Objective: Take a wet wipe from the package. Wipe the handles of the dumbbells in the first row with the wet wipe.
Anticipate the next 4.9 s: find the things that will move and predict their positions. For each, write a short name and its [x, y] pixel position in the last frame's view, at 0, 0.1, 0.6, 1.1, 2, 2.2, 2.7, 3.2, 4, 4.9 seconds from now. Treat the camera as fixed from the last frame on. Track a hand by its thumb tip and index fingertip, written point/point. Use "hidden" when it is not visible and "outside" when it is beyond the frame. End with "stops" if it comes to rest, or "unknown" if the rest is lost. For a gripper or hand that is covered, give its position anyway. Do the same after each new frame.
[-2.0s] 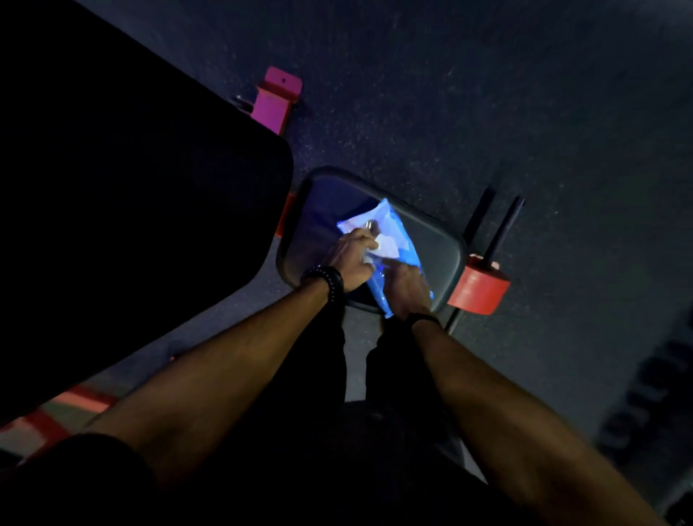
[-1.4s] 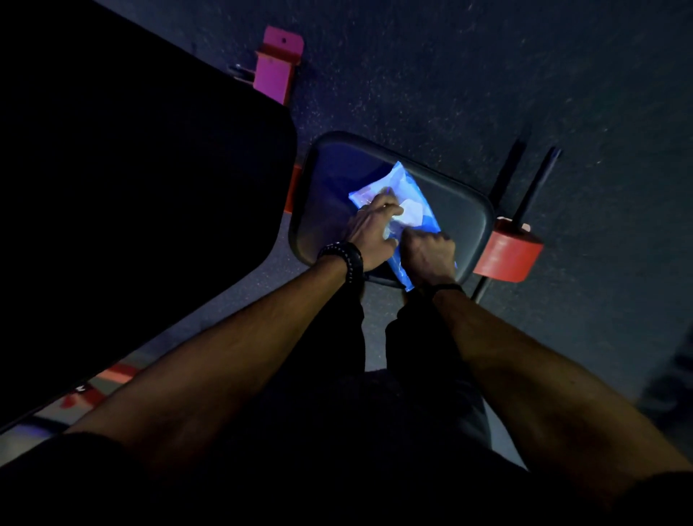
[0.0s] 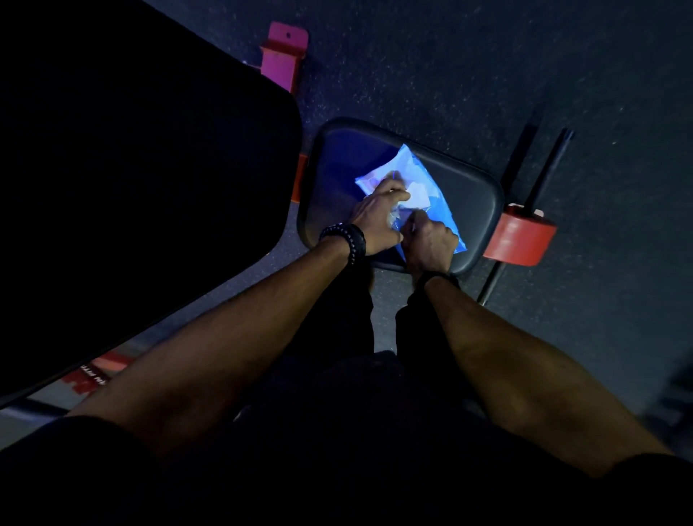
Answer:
blue wet wipe package: [410, 203] [411, 205] [411, 204] [411, 204] [416, 202] [415, 202] [416, 212] [438, 248] [526, 396] hidden
white wet wipe: hidden hidden hidden hidden hidden hidden [449, 214] [598, 303] outside outside
left hand: [392, 239]/[401, 201] [392, 237]/[401, 201] [396, 234]/[405, 198] [400, 231]/[408, 199] [408, 230]/[416, 196] [407, 228]/[415, 195] [397, 239]/[415, 192] [440, 253]/[462, 210] outside outside
right hand: [412, 224]/[415, 230] [411, 227]/[416, 234] [416, 231]/[417, 228] [414, 250]/[415, 239] [426, 239]/[427, 231] [422, 224]/[426, 224] [472, 224]/[474, 224] [692, 292]/[689, 303] outside outside

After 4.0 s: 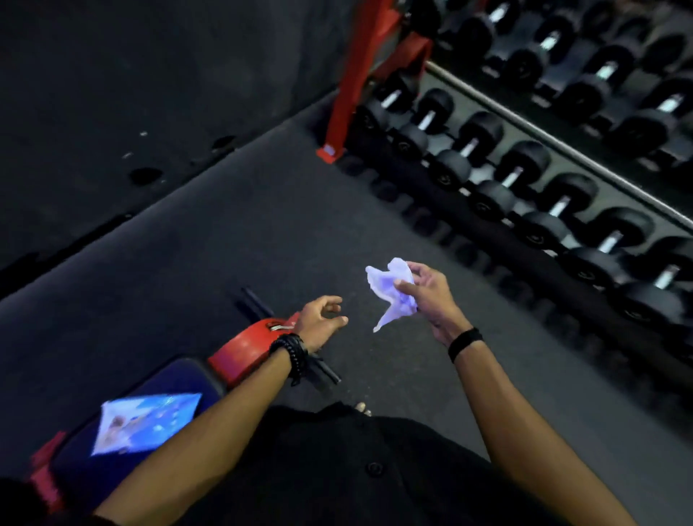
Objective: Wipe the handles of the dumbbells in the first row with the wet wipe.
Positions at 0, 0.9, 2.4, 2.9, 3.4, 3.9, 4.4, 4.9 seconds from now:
white wet wipe: [392, 291] [476, 125] outside outside outside outside outside outside
left hand: [348, 321]/[345, 304] [415, 180]/[416, 176] outside outside outside outside outside outside
right hand: [405, 282]/[404, 267] [483, 117]/[472, 114] outside outside outside outside outside outside

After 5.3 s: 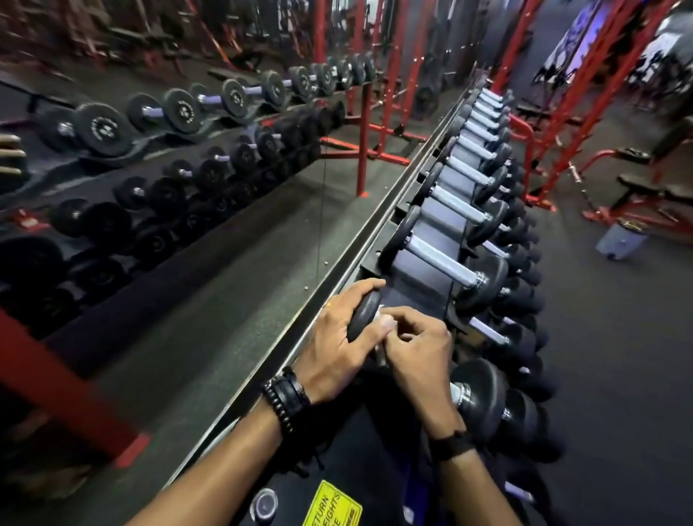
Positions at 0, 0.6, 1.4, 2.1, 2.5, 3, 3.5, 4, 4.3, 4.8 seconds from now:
white wet wipe: [381, 319] [384, 327] [373, 340] [369, 338] [370, 337] [370, 349] [370, 348] [369, 342] [378, 345] [380, 350]
left hand: [389, 317]/[386, 283] [386, 319]/[382, 282] [374, 312]/[381, 282] stops
right hand: [384, 314]/[373, 310] [382, 330]/[374, 329] [376, 312]/[371, 311] [375, 318]/[369, 321] [379, 324]/[368, 320] [351, 367]/[373, 365] [359, 355]/[361, 332] [368, 327]/[372, 312] [378, 346]/[380, 344] [392, 357]/[386, 356]

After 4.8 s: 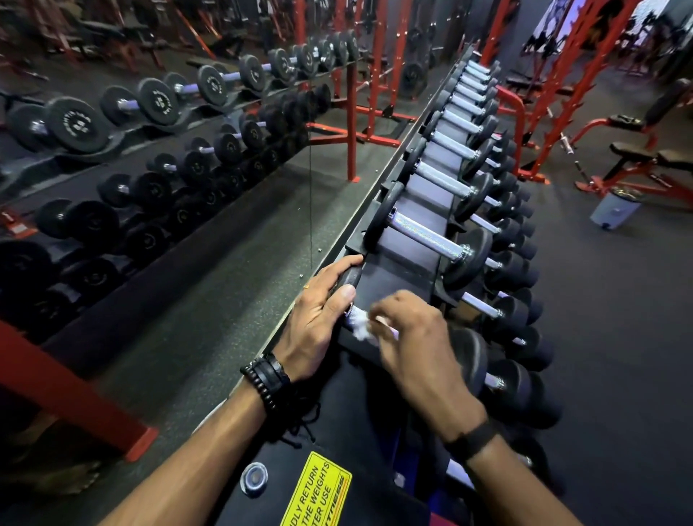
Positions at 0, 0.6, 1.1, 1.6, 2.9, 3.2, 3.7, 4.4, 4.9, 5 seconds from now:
white wet wipe: [364, 324] [367, 323] [390, 329] [392, 323] [355, 333] [366, 345] [397, 359] [372, 336] [354, 320] [349, 316]
right hand: [376, 330]/[370, 329] [368, 320]/[371, 321] [385, 314]/[386, 316] [396, 322]/[395, 321] [359, 306]/[374, 326] [347, 353]/[358, 346] [383, 361]/[405, 341] [428, 376]/[420, 374] [395, 371]/[389, 368] [363, 344]/[359, 346]

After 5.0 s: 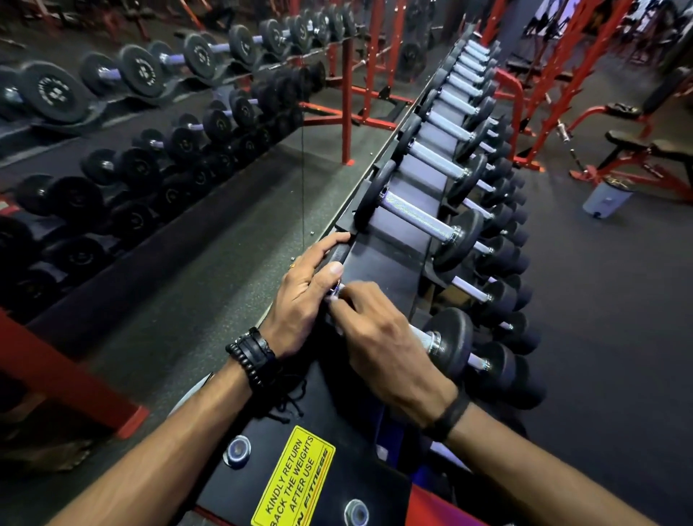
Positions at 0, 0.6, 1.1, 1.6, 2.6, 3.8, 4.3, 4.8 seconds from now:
white wet wipe: [336, 293] [348, 301] [421, 335] [409, 335] hidden [411, 344] [412, 344] [414, 334]
right hand: [349, 320]/[344, 323] [347, 295]/[351, 302] [426, 313]/[413, 312] [394, 316]/[415, 325] [374, 377]/[410, 335] [416, 324]/[397, 312] [434, 339]/[435, 347] [429, 330]/[436, 342]

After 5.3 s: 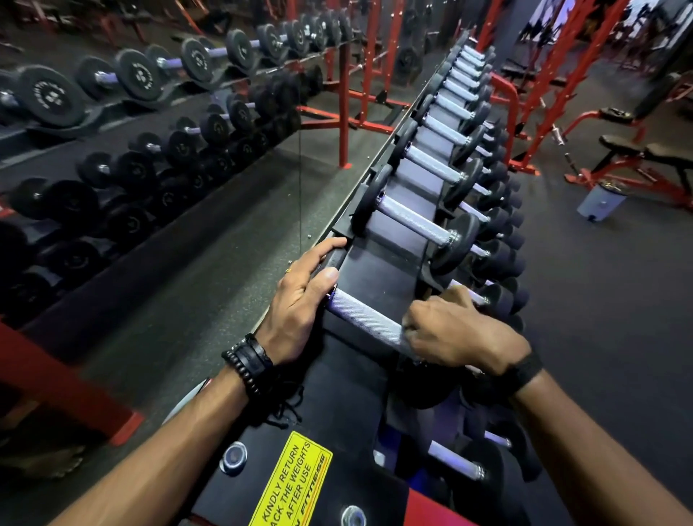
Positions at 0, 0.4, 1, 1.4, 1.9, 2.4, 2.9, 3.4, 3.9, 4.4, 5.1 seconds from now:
white wet wipe: [407, 336] [421, 334] [423, 225] [398, 185] [395, 191] [393, 197] [390, 202] [388, 203] [386, 204] [385, 205] [402, 207]
left hand: [332, 269]/[345, 242] [331, 268]/[346, 242] [383, 179]/[387, 166] [392, 173]/[404, 166] [389, 175]/[400, 169] stops
right hand: [411, 331]/[429, 341] [428, 326]/[419, 327] [435, 223]/[434, 221] [402, 192]/[397, 191] [388, 215]/[379, 209] [390, 203]/[381, 202] [386, 210]/[379, 198] [375, 214]/[383, 213] [376, 208]/[384, 207] [389, 190]/[391, 197] [414, 216]/[409, 208]

